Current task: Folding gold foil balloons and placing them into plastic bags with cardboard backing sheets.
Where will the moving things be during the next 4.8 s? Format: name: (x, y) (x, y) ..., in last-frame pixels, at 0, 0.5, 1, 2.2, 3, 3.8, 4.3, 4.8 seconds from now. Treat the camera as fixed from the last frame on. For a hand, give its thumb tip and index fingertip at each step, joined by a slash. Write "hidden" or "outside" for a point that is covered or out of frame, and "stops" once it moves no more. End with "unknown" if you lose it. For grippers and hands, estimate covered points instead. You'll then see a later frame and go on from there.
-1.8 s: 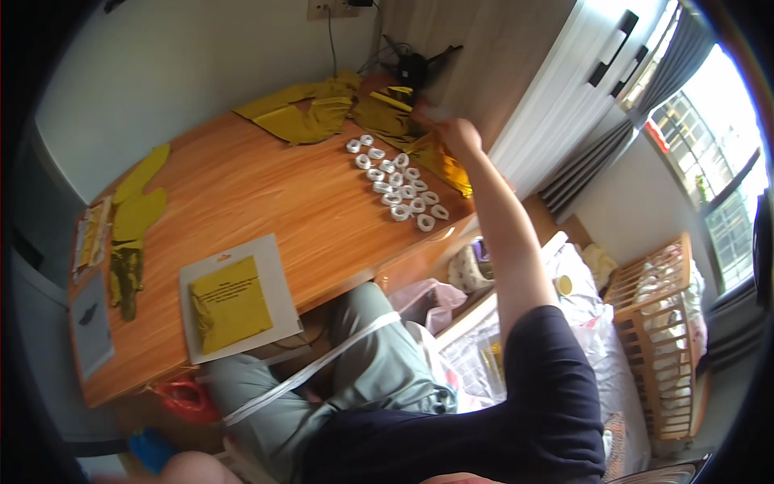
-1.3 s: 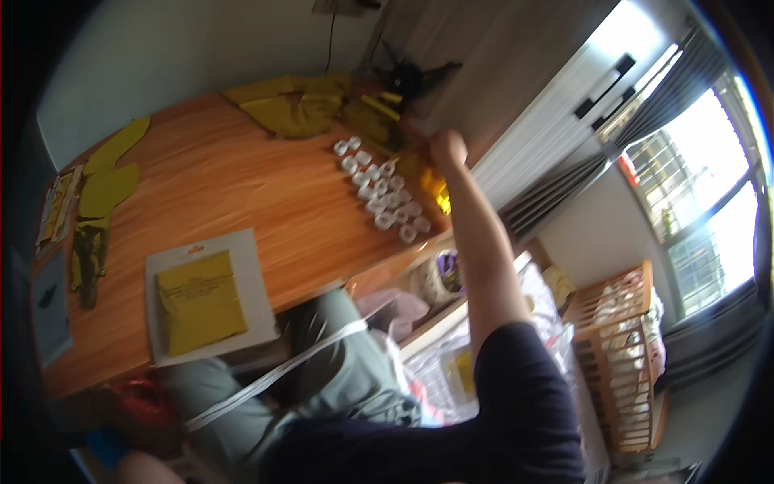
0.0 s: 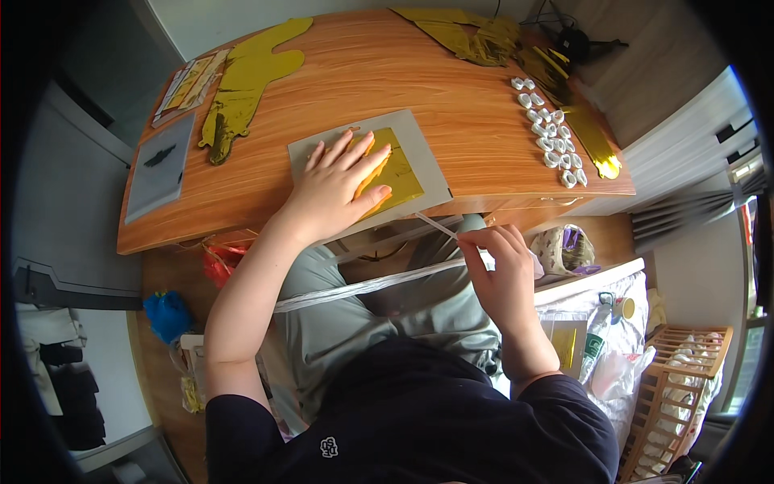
thin white plastic straw: (439, 227) (456, 203) (450, 197) hidden hidden hidden hidden hidden
right hand: (467, 243)/(467, 236) (481, 222)/(483, 217) (472, 219)/(476, 216) (372, 254)/(392, 203) (348, 265)/(362, 206) (356, 262)/(367, 207) (379, 264)/(383, 222) (401, 229)/(402, 198)

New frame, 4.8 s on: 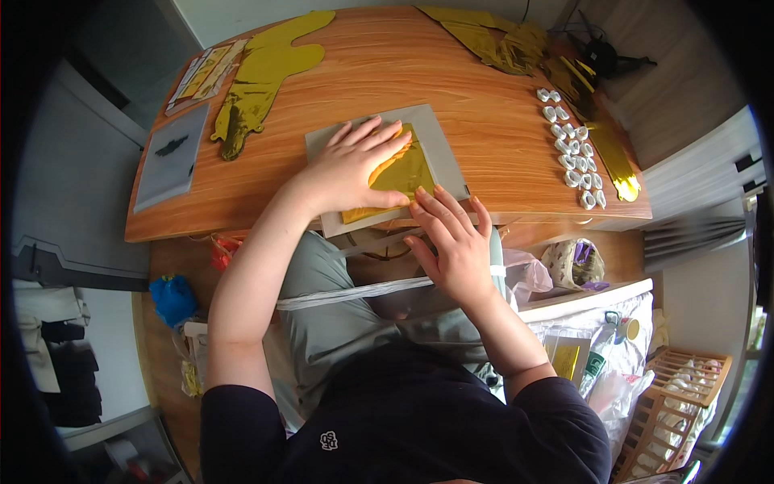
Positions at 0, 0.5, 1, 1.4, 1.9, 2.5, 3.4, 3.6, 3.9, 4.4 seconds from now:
clear bag with gold balloon and cardboard backing: (387, 171) (385, 173) (380, 174) (379, 171) (378, 175) (380, 176) (377, 180) (378, 181) (384, 184) (377, 187)
left hand: (395, 205)/(403, 134) (352, 227)/(401, 140) (289, 213)/(306, 171) (316, 243)/(336, 269) (331, 238)/(345, 277) (332, 242)/(337, 282) (328, 245)/(350, 277) (331, 247)/(341, 284) (333, 246)/(359, 273) (289, 246)/(301, 246)
right hand: (414, 239)/(417, 208) (416, 231)/(419, 204) (417, 213)/(423, 196) (368, 246)/(364, 235) (353, 271)/(338, 266) (350, 273)/(343, 265) (351, 278)/(346, 263) (354, 273)/(345, 264) (392, 276)/(388, 271) (635, 259)/(634, 260)

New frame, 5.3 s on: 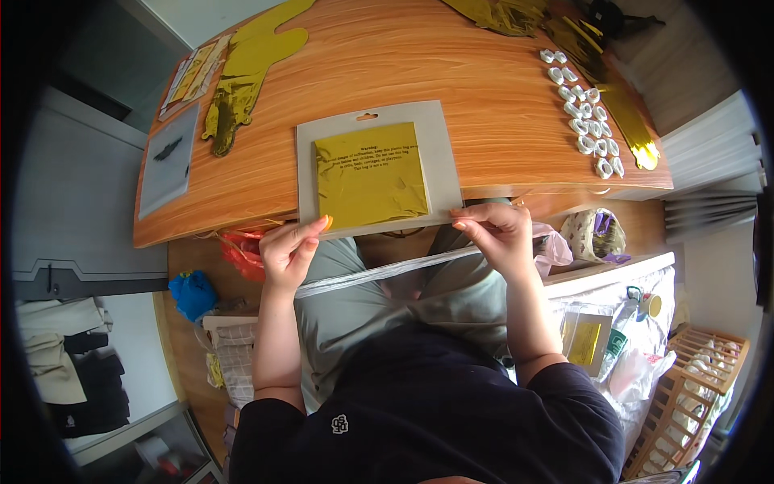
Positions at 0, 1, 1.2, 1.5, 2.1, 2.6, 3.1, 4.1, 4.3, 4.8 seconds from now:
clear bag with gold balloon and cardboard backing: (373, 171) (372, 174) (382, 176) (355, 196) (394, 177) (374, 195) (327, 295) (629, 295) (654, 359) (628, 357)
thin white plastic straw: hidden (426, 188) (440, 189) (407, 214) hidden hidden hidden hidden hidden hidden
left hand: (321, 240)/(322, 218) (303, 228)/(293, 204) (274, 235)/(277, 205) (385, 234)/(394, 226) (258, 310)/(243, 299) (291, 356)/(264, 346) (355, 316)/(362, 291) (379, 340)/(386, 323) (381, 319)/(391, 306) (393, 325)/(404, 316)
right hand: (456, 223)/(456, 216) (457, 212)/(462, 208) (468, 211)/(467, 205) (436, 238)/(438, 232) (464, 238)/(468, 235) (455, 240)/(459, 237) (395, 321)/(396, 313) (655, 327)/(659, 321) (670, 370)/(673, 367) (643, 362)/(646, 358)

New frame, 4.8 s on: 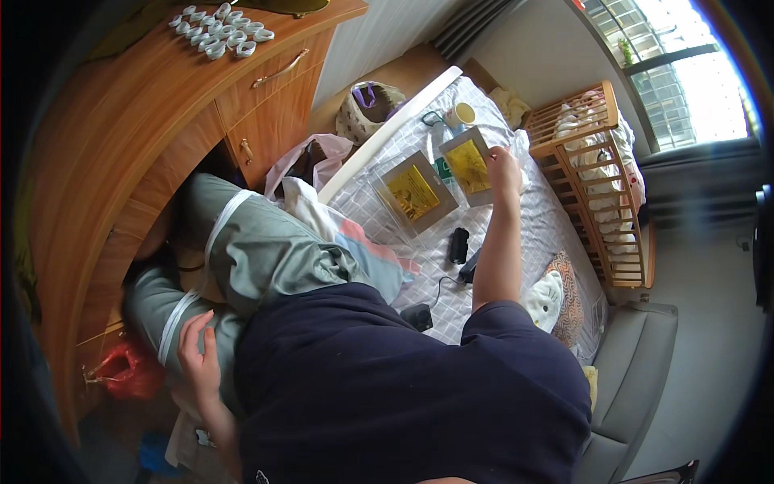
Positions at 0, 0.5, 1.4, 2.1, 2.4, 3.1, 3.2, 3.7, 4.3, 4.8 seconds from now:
clear bag with gold balloon and cardboard backing: (469, 167) (417, 194) hidden hidden hidden hidden hidden hidden hidden (347, 201)
left hand: (208, 330)/(209, 315) (208, 328)/(209, 314) (196, 349)/(179, 334) (175, 376)/(176, 365) (159, 383)/(165, 380) (148, 385)/(151, 373) (143, 383)/(146, 365) (140, 365)/(141, 365) (148, 365)/(141, 371) (148, 365)/(140, 370)
right hand: (489, 158)/(489, 153) (439, 169)/(440, 170) (191, 357)/(174, 361) (178, 379)/(163, 388) (175, 390)/(163, 395) (158, 383)/(150, 386) (149, 376)/(142, 379) (129, 365)/(126, 365) (142, 373)/(145, 373) (126, 353)/(122, 351)

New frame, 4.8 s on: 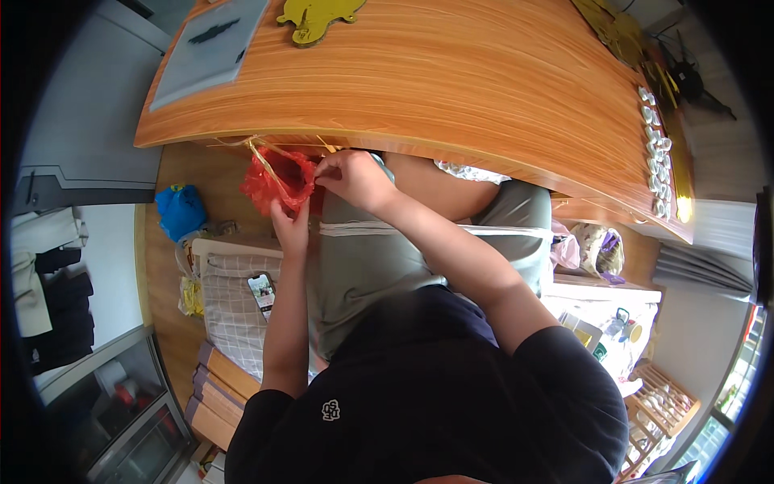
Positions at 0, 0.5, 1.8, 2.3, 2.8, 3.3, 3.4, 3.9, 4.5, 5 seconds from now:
red plastic bag: (278, 180) (315, 181) stops
sandwich in white paper wrapper: (469, 172) (469, 172) (472, 265) (496, 233) (461, 225) (457, 262) (445, 264) (444, 239) (465, 227) (450, 222)
left hand: (307, 197)/(291, 187) (341, 194)/(331, 186) (436, 258)/(435, 213) (409, 230)/(451, 189) (417, 223)/(429, 193) (428, 226)/(435, 200) (414, 205)/(435, 205) (401, 178)/(463, 169) (447, 240)/(434, 179) (414, 253)/(425, 199)
right hand: (323, 181)/(319, 173) (398, 199)/(412, 196) (484, 288)/(494, 259) (456, 277)/(483, 218) (448, 258)/(478, 190) (485, 254)/(477, 216) (487, 254)/(475, 223) (517, 234)/(498, 219) (529, 259)/(526, 179) (489, 257)/(482, 203)

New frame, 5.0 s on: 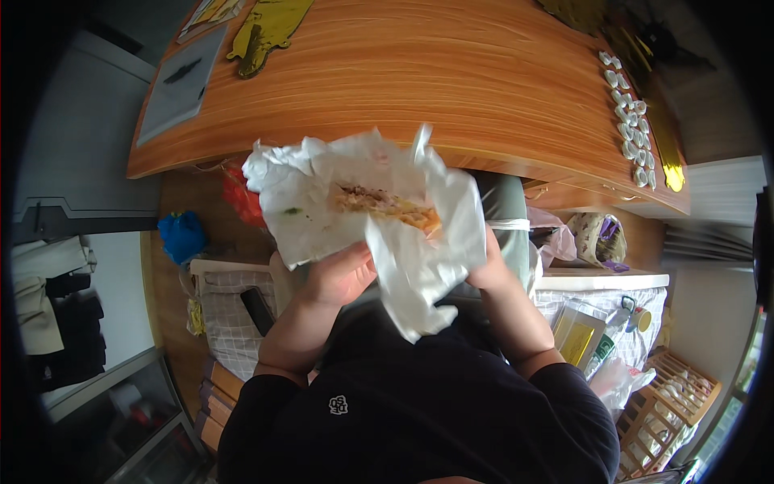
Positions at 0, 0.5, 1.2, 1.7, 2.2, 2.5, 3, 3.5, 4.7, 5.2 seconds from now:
sandwich in white paper wrapper: (377, 215) (390, 248) (410, 240) (399, 265) (410, 260) (400, 236) (399, 227) (425, 206) (440, 231) (456, 254)
left hand: (357, 251)/(369, 199) (377, 243)/(383, 203) (370, 259)/(388, 191) (395, 258)/(417, 182) (412, 280)/(430, 197) (404, 257)/(391, 190) (378, 248)/(374, 191) (379, 240)/(386, 179) (387, 233)/(383, 161) (401, 305)/(432, 210)
right hand: (436, 249)/(422, 196) (462, 227)/(449, 196) (469, 203)/(434, 190) (431, 228)/(414, 210) (461, 234)/(435, 184) (442, 237)/(431, 166) (461, 256)/(444, 171) (424, 242)/(421, 187) (434, 250)/(423, 219) (426, 261)/(412, 237)

